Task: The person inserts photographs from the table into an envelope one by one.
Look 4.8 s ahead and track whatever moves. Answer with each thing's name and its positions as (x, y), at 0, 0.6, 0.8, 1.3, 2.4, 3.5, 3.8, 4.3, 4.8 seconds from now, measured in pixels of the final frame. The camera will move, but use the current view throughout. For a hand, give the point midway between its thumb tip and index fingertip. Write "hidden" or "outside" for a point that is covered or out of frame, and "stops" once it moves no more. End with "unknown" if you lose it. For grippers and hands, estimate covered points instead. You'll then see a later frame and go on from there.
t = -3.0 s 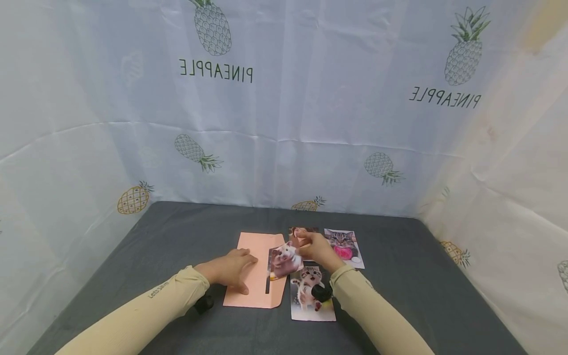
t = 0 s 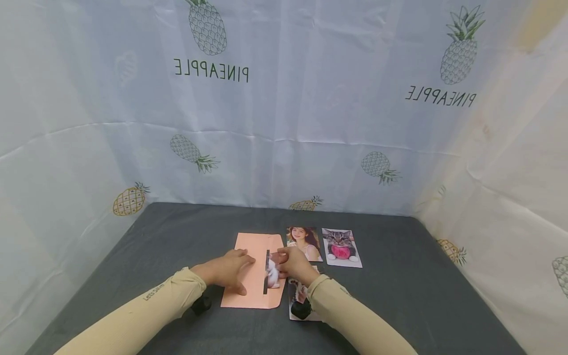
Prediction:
right hand: (276, 264) (276, 264) (274, 264) (272, 267) (270, 269) (281, 251) (303, 249) (324, 264) (324, 275)

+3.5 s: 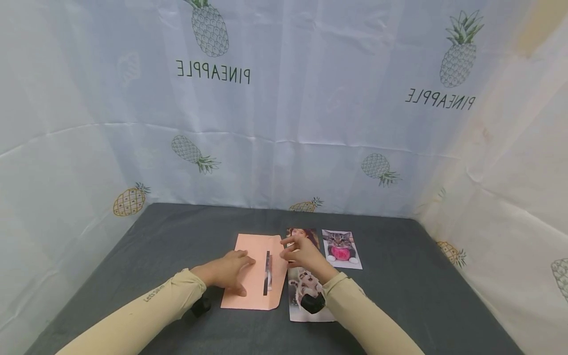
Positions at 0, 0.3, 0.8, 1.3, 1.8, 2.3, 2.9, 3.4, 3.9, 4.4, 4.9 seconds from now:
standing kitten photo: (308, 292) (308, 292) (308, 292) (308, 292) (308, 292) (308, 292) (309, 292) (312, 287) (316, 273) (306, 264) (298, 264)
right hand: (281, 252) (304, 250) (324, 265) (324, 276) (322, 279) (323, 281) (323, 280) (327, 271) (330, 254) (321, 244) (309, 241)

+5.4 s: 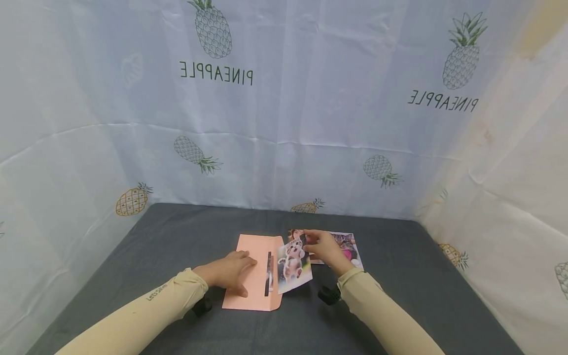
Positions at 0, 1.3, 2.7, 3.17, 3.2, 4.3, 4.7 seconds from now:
standing kitten photo: (294, 264) (289, 266) (287, 268) (284, 270) (284, 270) (282, 271) (280, 272)
right hand: (303, 242) (297, 243) (297, 250) (295, 253) (295, 253) (293, 257) (290, 260)

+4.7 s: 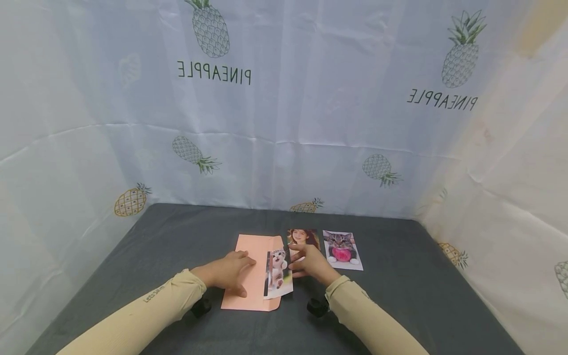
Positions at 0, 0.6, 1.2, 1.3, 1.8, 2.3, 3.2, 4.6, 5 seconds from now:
right hand: (289, 260) (285, 262) (284, 264) (283, 265) (279, 268) (276, 270) (272, 271) stops

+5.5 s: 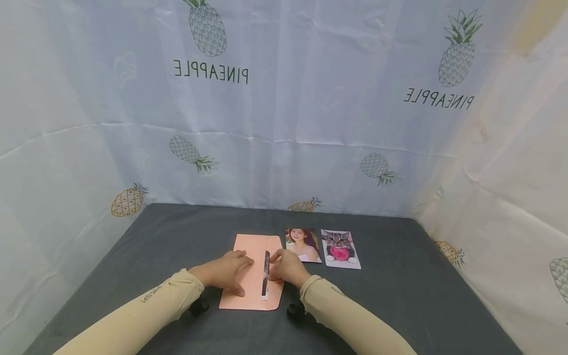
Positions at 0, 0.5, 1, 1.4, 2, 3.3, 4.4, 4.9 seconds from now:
right hand: (268, 274) (268, 274) (270, 264) (295, 245) (346, 238) (354, 254) (359, 251) (359, 241)

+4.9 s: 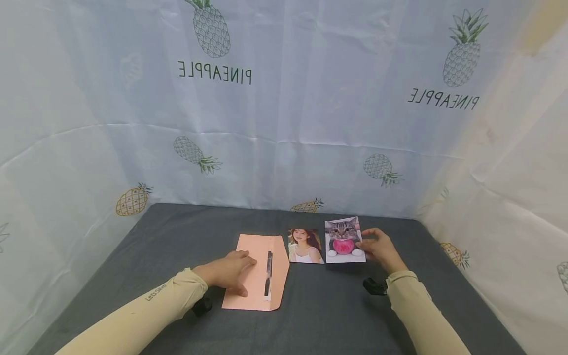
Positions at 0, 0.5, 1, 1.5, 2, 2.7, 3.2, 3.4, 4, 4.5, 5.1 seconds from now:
tabby cat with pink heart photo: (344, 241) (325, 240) (305, 249) (297, 257) (295, 260) (290, 263) (288, 266) (287, 267) (284, 269) (282, 270) (280, 273)
right hand: (362, 242) (341, 238) (321, 246) (311, 252) (306, 255) (302, 255) (299, 257) (298, 258) (295, 262) (296, 264) (291, 266)

